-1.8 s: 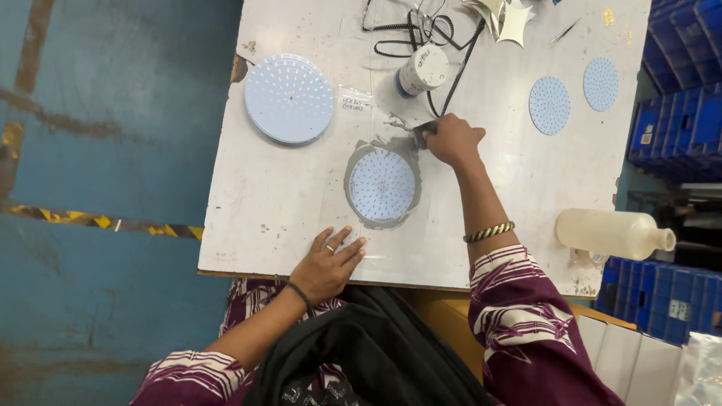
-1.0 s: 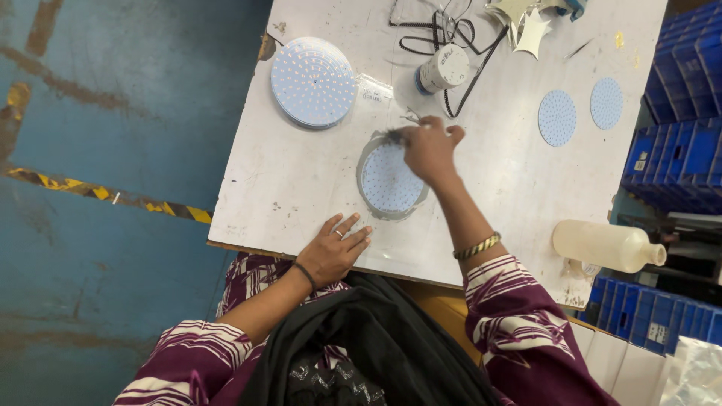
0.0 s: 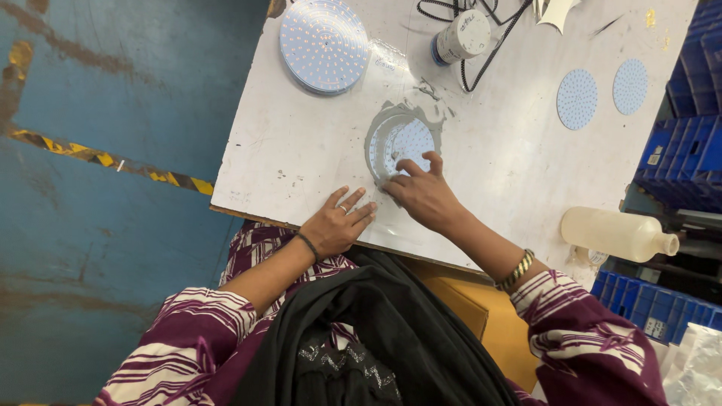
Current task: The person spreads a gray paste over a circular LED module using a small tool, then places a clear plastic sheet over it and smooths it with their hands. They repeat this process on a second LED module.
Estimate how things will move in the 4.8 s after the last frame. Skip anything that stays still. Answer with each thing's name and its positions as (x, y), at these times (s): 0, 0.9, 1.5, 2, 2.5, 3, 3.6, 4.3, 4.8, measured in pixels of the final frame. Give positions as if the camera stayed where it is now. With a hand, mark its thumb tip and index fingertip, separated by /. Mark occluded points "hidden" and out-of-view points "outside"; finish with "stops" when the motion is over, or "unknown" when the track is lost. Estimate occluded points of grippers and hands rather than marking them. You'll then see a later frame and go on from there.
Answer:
small black scraper: (387, 186) (421, 149) (411, 190) (420, 162) (477, 118) (446, 95) (422, 80) (390, 102) (376, 164)
right hand: (398, 193)/(385, 185) (430, 156)/(414, 143) (425, 199)/(406, 183) (422, 159)/(430, 155) (478, 116)/(482, 115) (451, 85)/(457, 85) (420, 77)/(423, 81) (402, 105)/(386, 99) (392, 162)/(370, 159)

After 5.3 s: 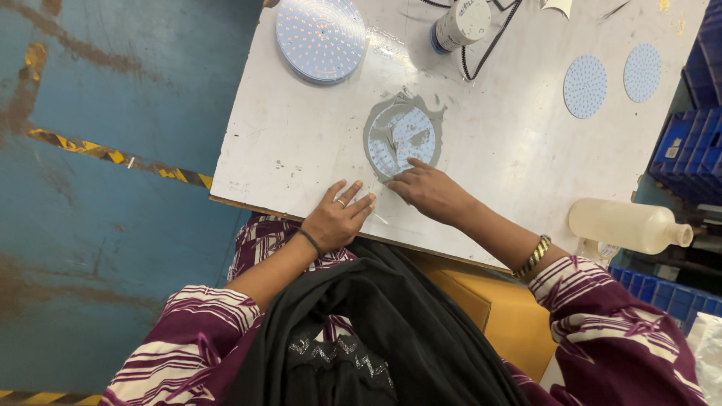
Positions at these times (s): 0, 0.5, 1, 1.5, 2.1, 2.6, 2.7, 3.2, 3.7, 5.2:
small black scraper: (394, 184) (398, 110) (401, 182) (405, 112) (417, 173) (424, 150) (413, 119) (408, 181) (415, 112) (398, 138)
right hand: (408, 194)/(393, 183) (419, 123)/(395, 115) (417, 187)/(398, 182) (428, 116)/(406, 111) (431, 185)/(417, 172) (431, 159)/(418, 144) (431, 131)/(416, 122) (427, 190)/(404, 181) (427, 115)/(414, 108) (417, 147)/(396, 138)

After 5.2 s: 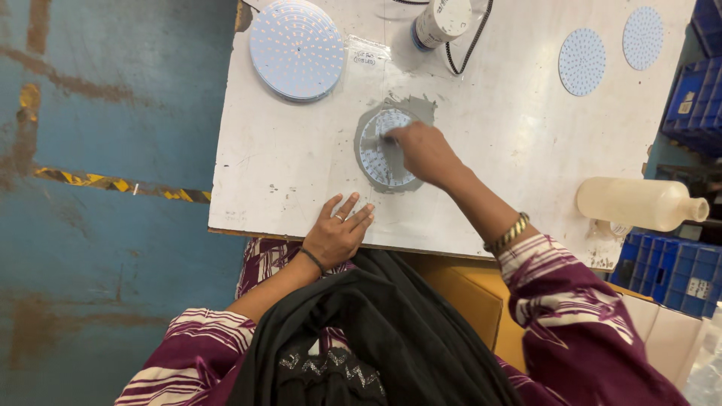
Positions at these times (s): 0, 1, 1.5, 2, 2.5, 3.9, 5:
small black scraper: (390, 139) (397, 114) (371, 168) (406, 142) (424, 139) (429, 58) (434, 46)
clear plastic stencil sheet: (393, 147) (393, 147) (393, 147) (393, 147) (393, 147) (390, 149) (462, 129)
left hand: (361, 228)/(367, 218) (360, 231)/(368, 220) (358, 230)/(366, 218) (359, 229)/(366, 216) (360, 226)/(366, 215) (363, 230)/(368, 216) (435, 121)/(429, 128)
right hand: (410, 146)/(388, 138) (413, 126)/(397, 112) (384, 166)/(366, 161) (413, 149)/(396, 144) (438, 141)/(419, 140) (439, 64)/outside (420, 148)/(430, 134)

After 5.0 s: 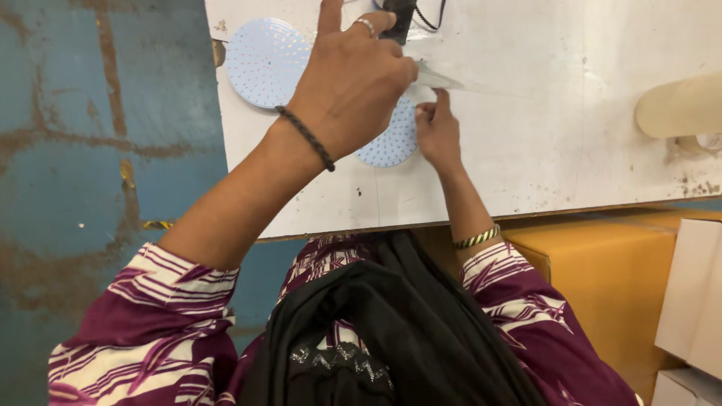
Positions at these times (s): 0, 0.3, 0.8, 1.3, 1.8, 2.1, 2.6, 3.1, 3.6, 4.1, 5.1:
clear plastic stencil sheet: (434, 77) (413, 76) (391, 66) (419, 58) (385, 97) (384, 103) (388, 103) (390, 109) (392, 111) (393, 105) (392, 105)
round pale blue LED board: (385, 131) (298, 159) (274, 143) stops
round pale blue LED board: (271, 62) (271, 62) (266, 54) (393, 120) (386, 116) (386, 116) (386, 116) (395, 113) (397, 109) (397, 105) (392, 104)
left hand: (383, 76)/(383, 85) (402, 83)/(396, 86) (408, 77)/(404, 88) (383, 76)/(387, 84) (390, 187)/(386, 184) (379, 180)/(368, 175) (386, 196)/(384, 189) (357, 194)/(374, 175) (366, 197)/(374, 182) stops
right hand: (421, 112)/(430, 94) (355, 136)/(350, 117) (311, 80)/(288, 69) (426, 132)/(417, 129) (369, 207)/(368, 192) (346, 187)/(342, 165) (366, 199)/(360, 182) (413, 162)/(424, 138) (420, 160)/(425, 126) (413, 156)/(432, 127) (414, 150)/(430, 120)

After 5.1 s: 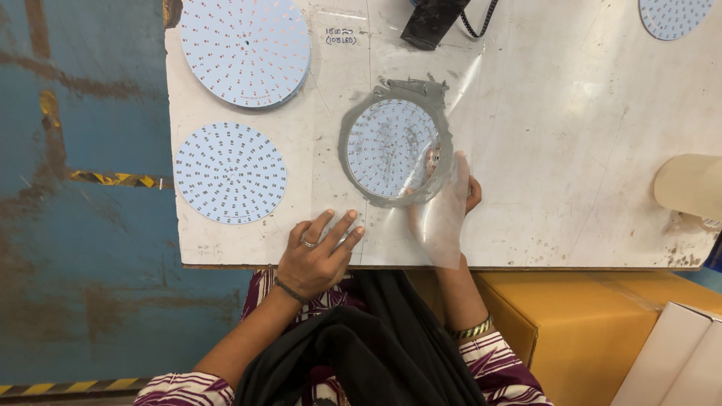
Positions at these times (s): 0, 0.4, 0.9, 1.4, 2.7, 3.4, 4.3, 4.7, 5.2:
right hand: (412, 187)/(437, 158) (410, 187)/(433, 156) (406, 189)/(446, 158) (409, 188)/(453, 152) (409, 188)/(439, 155) (410, 189)/(439, 154) (414, 192)/(436, 157) stops

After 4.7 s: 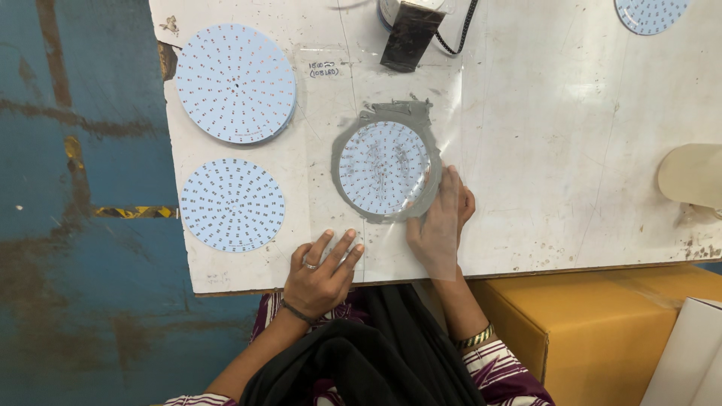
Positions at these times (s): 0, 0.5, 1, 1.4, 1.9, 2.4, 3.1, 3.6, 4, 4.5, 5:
right hand: (412, 206)/(429, 173) (411, 205)/(428, 175) (414, 205)/(433, 171) (414, 204)/(432, 172) (413, 204)/(433, 171) (414, 204)/(432, 172) (415, 205)/(431, 172) (415, 204)/(431, 173) (416, 204)/(433, 172) (416, 206)/(433, 172) (445, 216)/(459, 183)

